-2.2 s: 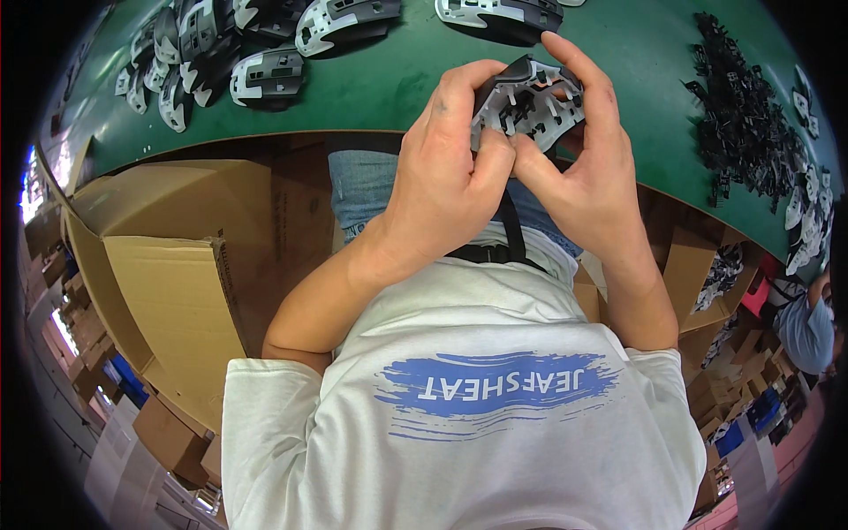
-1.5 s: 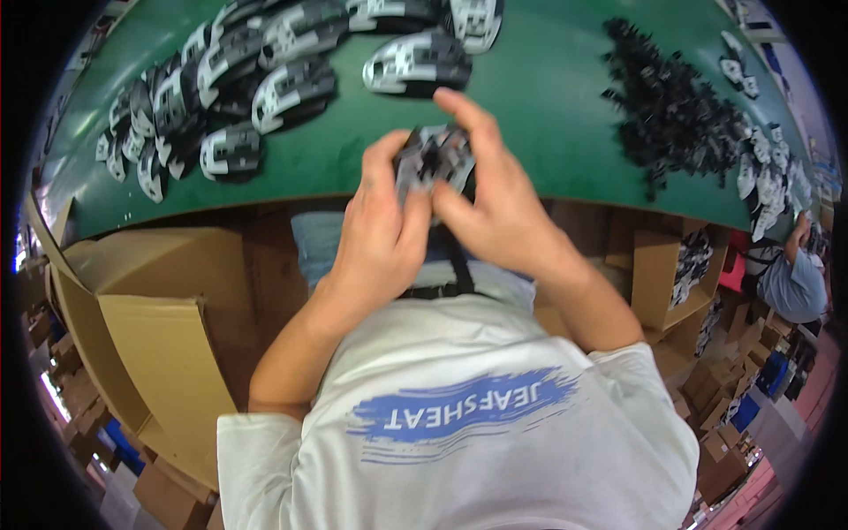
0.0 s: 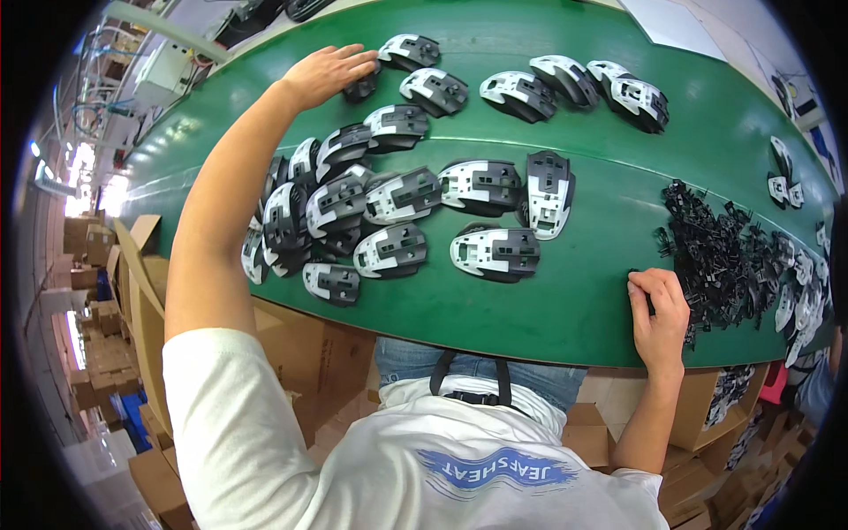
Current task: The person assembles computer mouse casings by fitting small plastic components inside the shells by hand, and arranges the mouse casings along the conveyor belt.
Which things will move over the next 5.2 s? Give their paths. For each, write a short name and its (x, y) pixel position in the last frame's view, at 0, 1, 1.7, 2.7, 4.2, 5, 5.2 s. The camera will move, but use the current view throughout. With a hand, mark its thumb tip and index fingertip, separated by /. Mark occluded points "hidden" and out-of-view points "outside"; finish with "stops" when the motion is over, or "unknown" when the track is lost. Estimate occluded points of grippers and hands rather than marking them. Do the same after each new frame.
black and silver mouse casing: (360, 83) (506, 345) (499, 372) (505, 340) (199, 398) hidden hidden
black and silver mouse casing: (409, 52) (409, 52) hidden hidden hidden (374, 61) (338, 39)
small black plastic component: (635, 274) (513, 348) (496, 367) (504, 338) hidden hidden hidden
small black plastic component: hidden hidden hidden hidden (655, 237) (615, 307) (621, 298)
left hand: (339, 75)/(378, 56) (458, 356)/(539, 300) (465, 372)/(523, 318) (490, 350)/(502, 307) (201, 403)/(195, 389) (346, 74)/(385, 41) (343, 47)/(334, 23)
right hand: (636, 286)/(637, 276) (525, 350)/(535, 330) (516, 371)/(510, 364) (517, 360)/(528, 303) (659, 242)/(660, 230) (628, 315)/(624, 295) (623, 303)/(628, 274)

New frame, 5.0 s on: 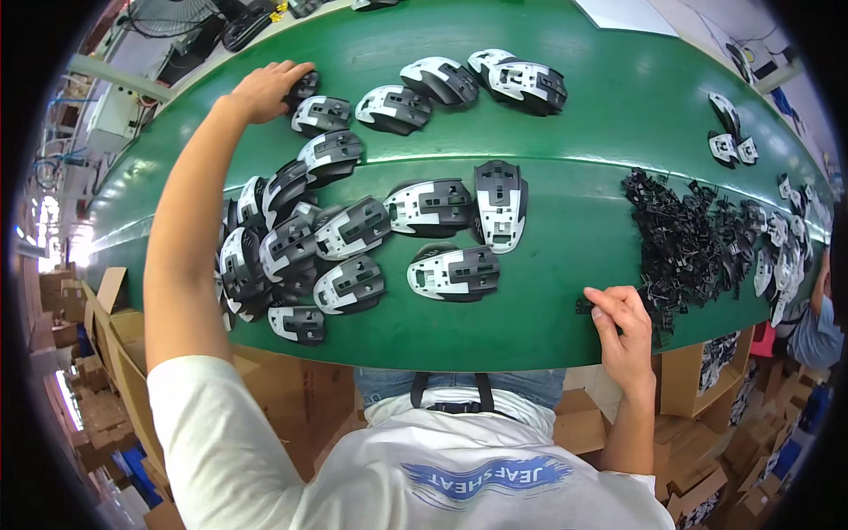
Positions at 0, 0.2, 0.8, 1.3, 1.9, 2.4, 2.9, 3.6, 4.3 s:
black and silver mouse casing: (302, 87) (263, 72) (448, 357) (448, 402) (458, 407) (460, 408) (460, 391) (457, 399) (465, 410)
small black plastic component: (584, 305) (589, 298) (484, 386) (460, 396) (462, 392) (471, 403) (478, 381) (463, 383) (464, 391)
left hand: (277, 105)/(312, 63) (269, 79)/(259, 54) (379, 376)/(448, 269) (416, 415)/(461, 319) (441, 406)/(476, 328) (429, 391)/(485, 335) (415, 378)/(473, 323) (432, 389)/(476, 333) (431, 402)/(484, 340)
right hand: (598, 311)/(591, 293) (591, 301)/(593, 273) (497, 385)/(506, 382) (484, 391)/(475, 393) (494, 394)/(475, 401) (494, 387)/(480, 393) (509, 373)/(498, 383) (491, 386)/(474, 388) (487, 388)/(473, 376)

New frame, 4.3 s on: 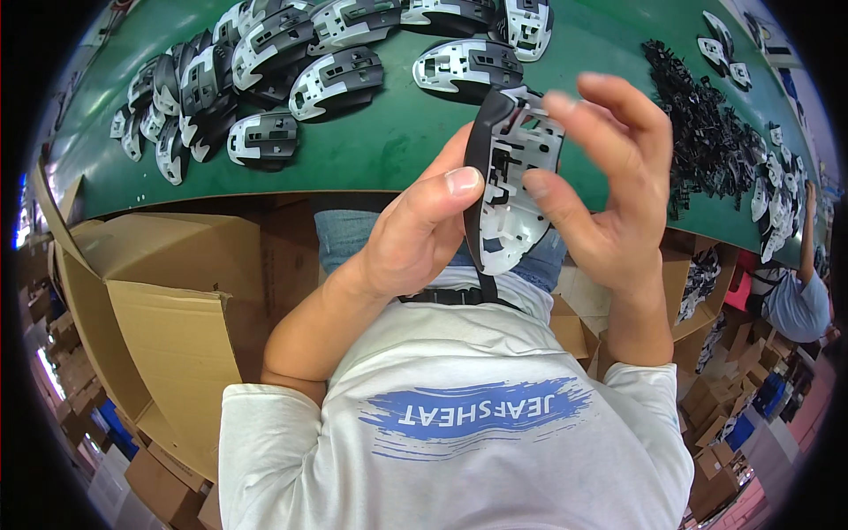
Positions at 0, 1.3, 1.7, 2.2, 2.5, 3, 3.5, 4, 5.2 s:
black and silver mouse casing: (513, 179) (489, 134) (474, 146) (140, 437) (147, 352) hidden hidden hidden hidden
black and silver mouse casing: outside outside outside outside outside outside outside (492, 10) (492, 172)
small black plastic component: (500, 172) (480, 137) (472, 142) hidden hidden hidden hidden hidden hidden
small black plastic component: hidden hidden hidden hidden hidden (644, 103) (659, 112) (631, 100) (497, 172)
left hand: (462, 164)/(519, 119) (455, 157)/(459, 102) (448, 166)/(445, 104) (136, 449)/(109, 414) (143, 353)/(142, 344) outside outside outside (428, 98)/(514, 95)
right hand: (531, 168)/(533, 111) (491, 154)/(518, 70) (483, 173)/(516, 75) (671, 154)/(681, 131) (652, 119)/(655, 100) (640, 106)/(642, 92) (657, 120)/(662, 113) (628, 109)/(651, 81) (522, 180)/(526, 177)

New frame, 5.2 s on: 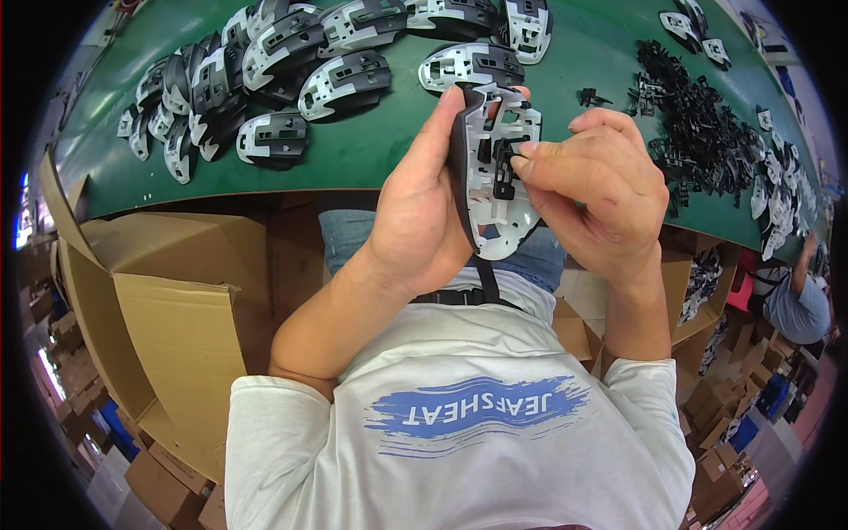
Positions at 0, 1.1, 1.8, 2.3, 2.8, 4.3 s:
black and silver mouse casing: (497, 170) (518, 171) (518, 178) (517, 172) (505, 157) (347, 277)
small black plastic component: (504, 167) (522, 171) (515, 168) (510, 161) (503, 150) hidden
left hand: (438, 97)/(519, 94) (470, 107)/(539, 118) (472, 116)/(546, 120) (463, 105)/(536, 100) (485, 177)/(495, 125) (357, 305)/(315, 216)
right hand: (527, 176)/(531, 171) (540, 175)/(550, 175) (535, 193)/(539, 190) (547, 161)/(574, 101) (537, 145)/(543, 96) (524, 180)/(504, 96)

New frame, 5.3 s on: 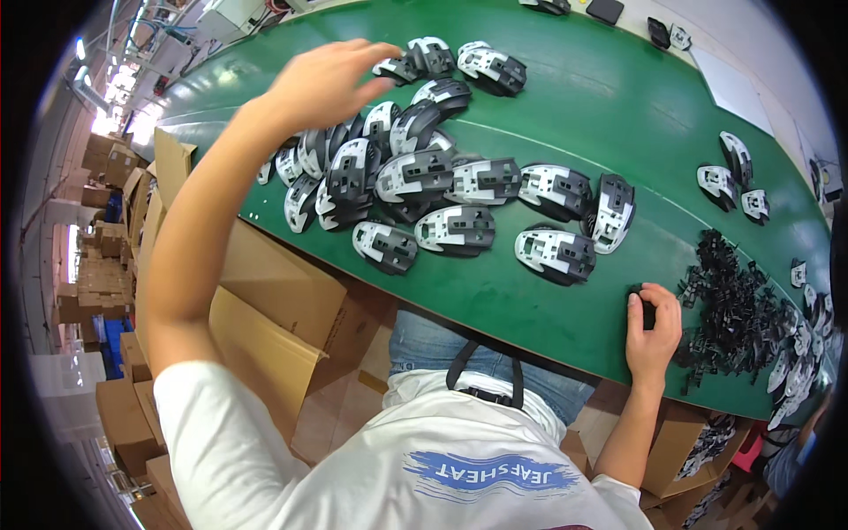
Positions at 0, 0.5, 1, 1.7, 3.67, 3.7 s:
black and silver mouse casing: (395, 69) (381, 65) (361, 61) (234, 195) hidden hidden
black and silver mouse casing: (432, 57) (417, 52) (391, 45) (245, 178) hidden hidden
black and silver mouse casing: (494, 70) (494, 70) (483, 69) (469, 68) hidden hidden
black and silver mouse casing: (473, 52) (473, 52) (460, 58) (433, 47) hidden hidden
left hand: (384, 85)/(392, 50) (437, 53)/(402, 43) (415, 51)/(379, 37) (265, 163)/(232, 191) (386, 376)/(388, 374) (388, 373)/(390, 372)
right hand: (637, 299)/(646, 294) (562, 145)/(560, 129) (453, 70)/(457, 47) (430, 56)/(424, 34) (669, 237)/(665, 211) (681, 234)/(679, 212)

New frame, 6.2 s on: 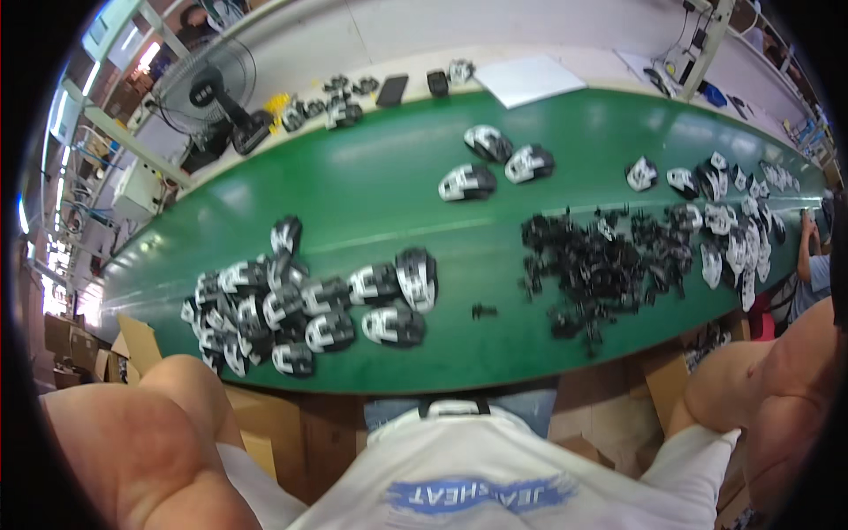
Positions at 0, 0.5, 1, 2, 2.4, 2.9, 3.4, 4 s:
black and silver mouse casing: (466, 183) (466, 183) (466, 183) (418, 307) (428, 324) (438, 346) (441, 355) (451, 350)
small black plastic component: (484, 311) (484, 311) (484, 311) (445, 361) (436, 377) (441, 346) (439, 352) (454, 347)
right hand: (764, 369)/(785, 340) (748, 387)/(775, 370) (670, 355)/(728, 299) (451, 366)/(445, 347) (438, 382)/(435, 361) (444, 352)/(452, 349) (450, 356)/(453, 344) (461, 350)/(468, 303)

